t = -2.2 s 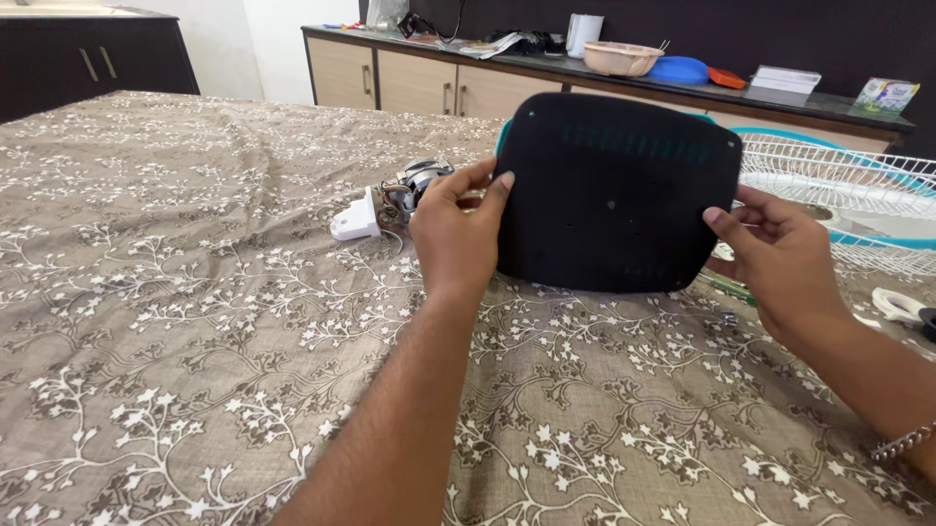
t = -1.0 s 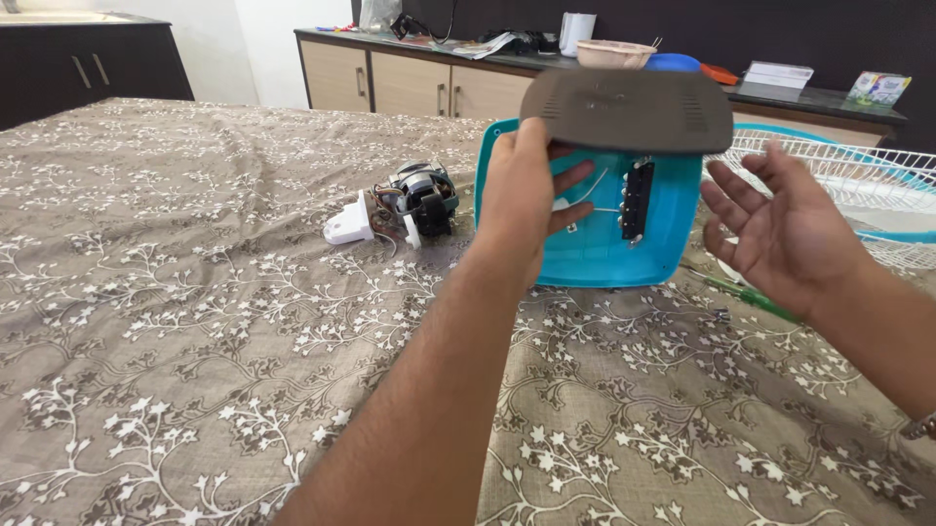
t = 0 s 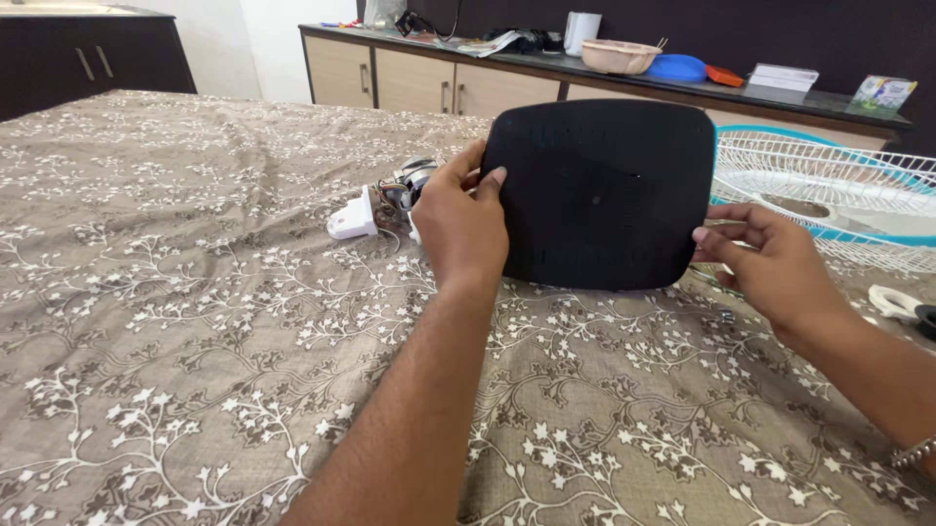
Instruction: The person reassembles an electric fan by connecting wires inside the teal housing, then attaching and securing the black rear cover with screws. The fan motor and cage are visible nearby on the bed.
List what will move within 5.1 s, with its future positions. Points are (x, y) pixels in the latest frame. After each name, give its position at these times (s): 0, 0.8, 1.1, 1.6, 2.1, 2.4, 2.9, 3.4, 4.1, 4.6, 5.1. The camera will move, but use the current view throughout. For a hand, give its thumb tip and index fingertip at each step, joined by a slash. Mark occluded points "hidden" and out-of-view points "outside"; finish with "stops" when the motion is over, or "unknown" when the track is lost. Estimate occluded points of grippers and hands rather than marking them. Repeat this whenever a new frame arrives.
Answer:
black fan base cover: (598, 196) (603, 200) (593, 197) (600, 205) (598, 205) (603, 204) (606, 206) (603, 203) (622, 211) (640, 215) (646, 214)
teal fan base housing: (715, 153) (715, 153) hidden hidden hidden hidden hidden (499, 141) (495, 159) (500, 147) (496, 150)
left hand: (499, 170)/(479, 139) (504, 179)/(486, 149) (500, 168)/(464, 156) (504, 168)/(491, 185) (523, 175)/(485, 177) (529, 174)/(491, 189) (568, 222)/(489, 177) (563, 214)/(497, 200) (707, 164)/(656, 71) (690, 170)/(671, 108) (694, 161)/(665, 106)
right hand: (703, 238)/(703, 224) (711, 240)/(708, 227) (698, 238)/(705, 226) (702, 208)/(686, 214) (692, 178)/(671, 186) (691, 167)/(679, 201) (661, 253)/(676, 232) (661, 249)/(669, 228) (742, 302)/(726, 295) (729, 310)/(727, 308) (717, 293)/(713, 290)

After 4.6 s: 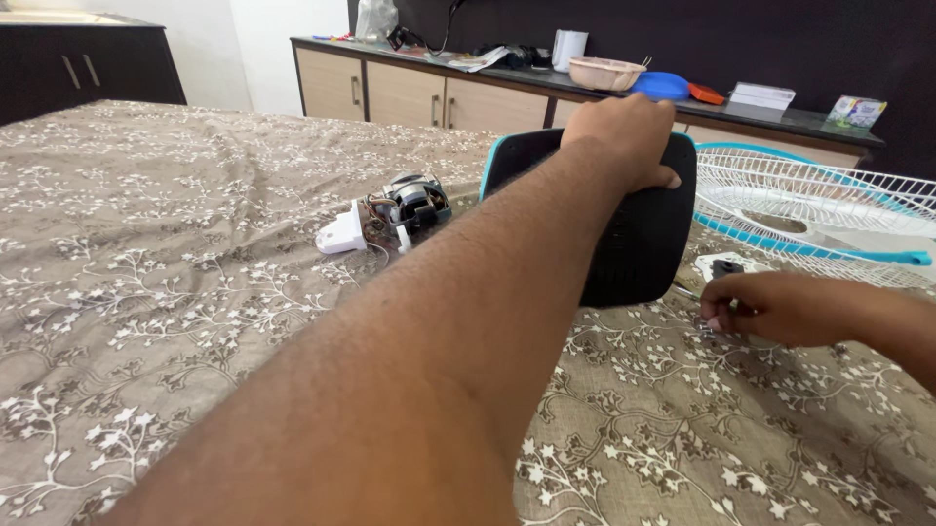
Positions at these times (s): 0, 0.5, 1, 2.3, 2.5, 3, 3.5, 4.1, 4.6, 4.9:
black fan base cover: (626, 231) (631, 230) (639, 227) (599, 226) (602, 219) (595, 215) stops
left hand: (673, 188)/(654, 128) (676, 179)/(648, 125) (683, 177)/(654, 122) (537, 239)/(486, 184) (528, 239)/(481, 180) (514, 235)/(477, 173) (516, 234)/(470, 174) (516, 237)/(474, 176) stops
right hand: (713, 323)/(711, 321) (701, 306)/(698, 303) (698, 265)/(702, 265) (692, 245)/(697, 231) (697, 233)/(704, 216) (693, 239)/(696, 219) (691, 233)/(696, 210) (694, 233)/(695, 211) (692, 234)/(692, 214) (692, 229)/(688, 213)

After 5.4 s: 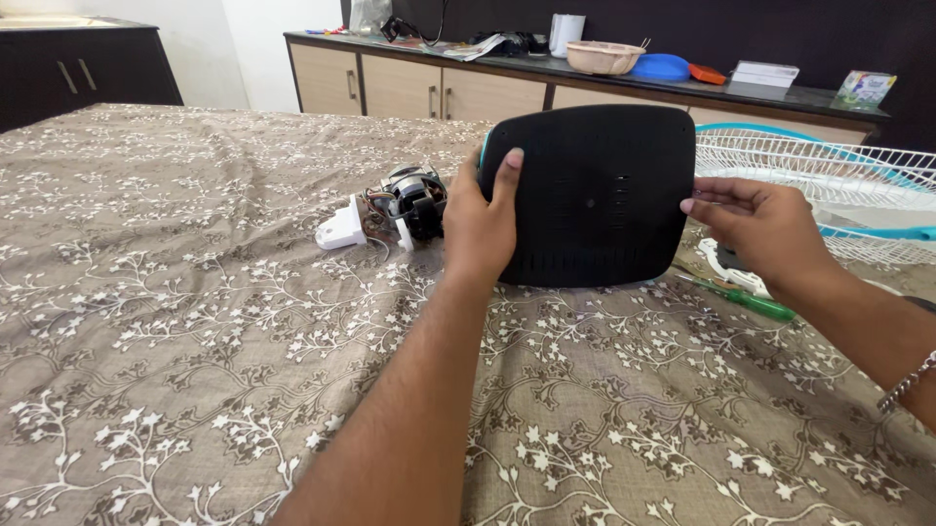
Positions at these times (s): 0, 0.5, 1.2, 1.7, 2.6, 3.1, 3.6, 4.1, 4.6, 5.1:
left hand: (518, 153)/(479, 149) (516, 148)/(497, 167) (505, 124)/(515, 155) (510, 124)/(504, 147) (497, 125)/(483, 145) (516, 131)/(503, 146) (509, 128)/(494, 142) (542, 266)/(483, 215) (541, 252)/(491, 209) (541, 271)/(483, 210)
right hand: (692, 209)/(688, 194) (672, 217)/(662, 227) (673, 213)/(662, 226) (677, 201)/(664, 235) (693, 192)/(695, 177) (683, 186)/(690, 172) (688, 180)/(671, 234) (662, 234)/(678, 246) (650, 241)/(662, 248) (655, 234)/(664, 243)

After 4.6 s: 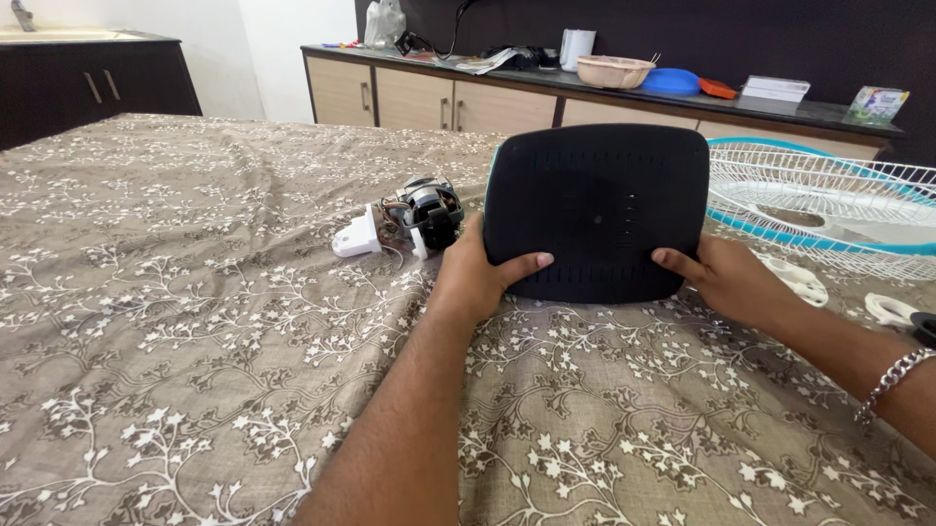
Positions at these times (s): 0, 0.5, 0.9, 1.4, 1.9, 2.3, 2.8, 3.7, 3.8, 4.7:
black fan base cover: (597, 216) (596, 213) (591, 216) (632, 225) (632, 225) (632, 224) (634, 226) (633, 223) (632, 225) (638, 230)
green screwdriver: (748, 310) (748, 310) (748, 310) (748, 310) (748, 310) (748, 310) (748, 310) (748, 310) (748, 310) (800, 204)
left hand: (550, 262)/(502, 220) (550, 281)/(494, 221) (589, 133)/(525, 82) (700, 160)/(649, 140) (681, 155)/(652, 138) (671, 145)/(675, 122) (674, 149)/(677, 119) (694, 169)/(677, 126) (698, 163)/(678, 124) (706, 166)/(692, 142)
right hand: (658, 253)/(670, 259) (662, 246)/(672, 254) (660, 244)/(659, 251) (658, 254)/(663, 259) (723, 201)/(706, 201) (713, 146)/(700, 147) (698, 150)/(689, 150) (736, 158)/(728, 190) (733, 188)/(736, 218) (809, 220)/(809, 225)

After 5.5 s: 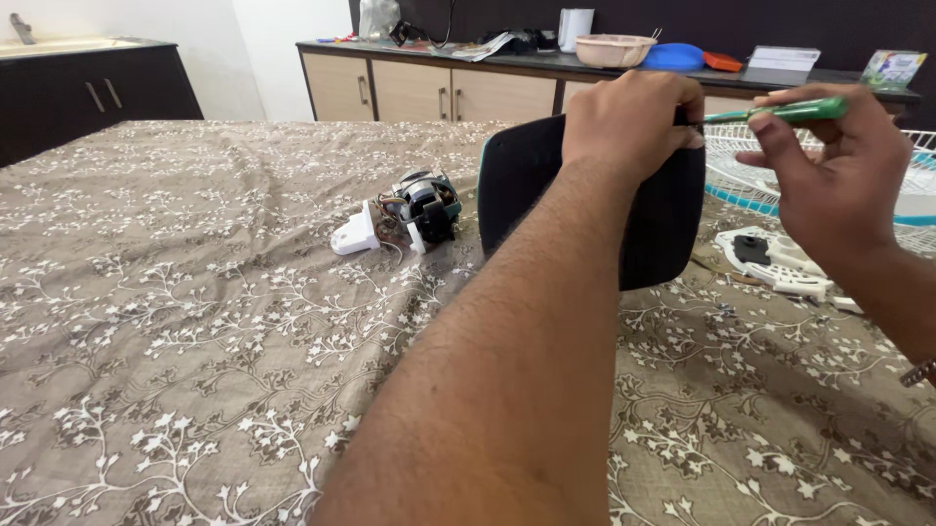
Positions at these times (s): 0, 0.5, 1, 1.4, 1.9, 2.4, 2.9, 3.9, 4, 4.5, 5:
green screwdriver: (775, 113) (778, 124) (779, 118) (767, 117) (748, 121) (744, 123) (743, 124) (753, 118) (753, 117) (727, 122) (756, 125)
right hand: (765, 125)/(777, 108) (761, 131)/(781, 115) (775, 126)/(819, 82) (780, 125)/(795, 73) (757, 123)/(764, 84) (758, 119)/(761, 101) (759, 136)/(759, 107) (753, 137)/(775, 96) (767, 133)/(778, 88) (748, 133)/(751, 118) (777, 131)/(784, 107)

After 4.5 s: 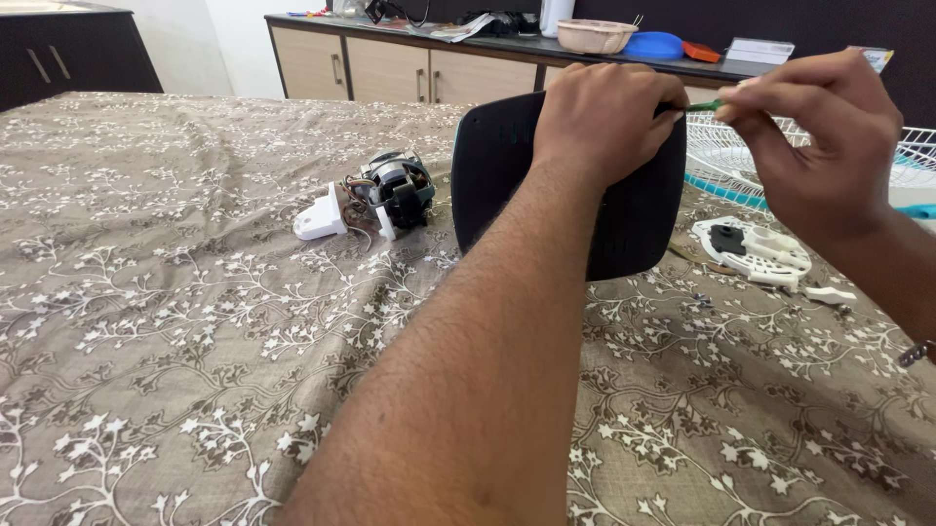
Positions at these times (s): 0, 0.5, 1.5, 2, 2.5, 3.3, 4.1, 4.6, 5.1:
black fan base cover: (614, 205) (611, 207) (614, 204) (617, 205) (616, 206) (574, 189) (553, 215) stops
green screwdriver: (711, 105) (740, 108) (737, 100) (734, 106) (750, 84) (724, 252) (718, 273) (713, 283) (710, 281)
small silver screw: hidden (672, 107) hidden hidden hidden (678, 115) (669, 126) stops
left hand: (675, 116)/(673, 102) (682, 121)/(666, 92) (683, 122)/(670, 104) (674, 122)/(670, 106) (675, 128)/(677, 113) (517, 208)/(457, 191) (503, 171)/(414, 148) (620, 162)/(611, 85) (628, 151)/(598, 89)
right hand: (730, 119)/(734, 104) (759, 117)/(767, 92) (743, 119)/(759, 77) (714, 116)/(741, 78) (726, 95)/(753, 82) (695, 263)/(700, 261) (698, 298)/(678, 285) (699, 304)/(686, 288) (707, 307)/(684, 292)

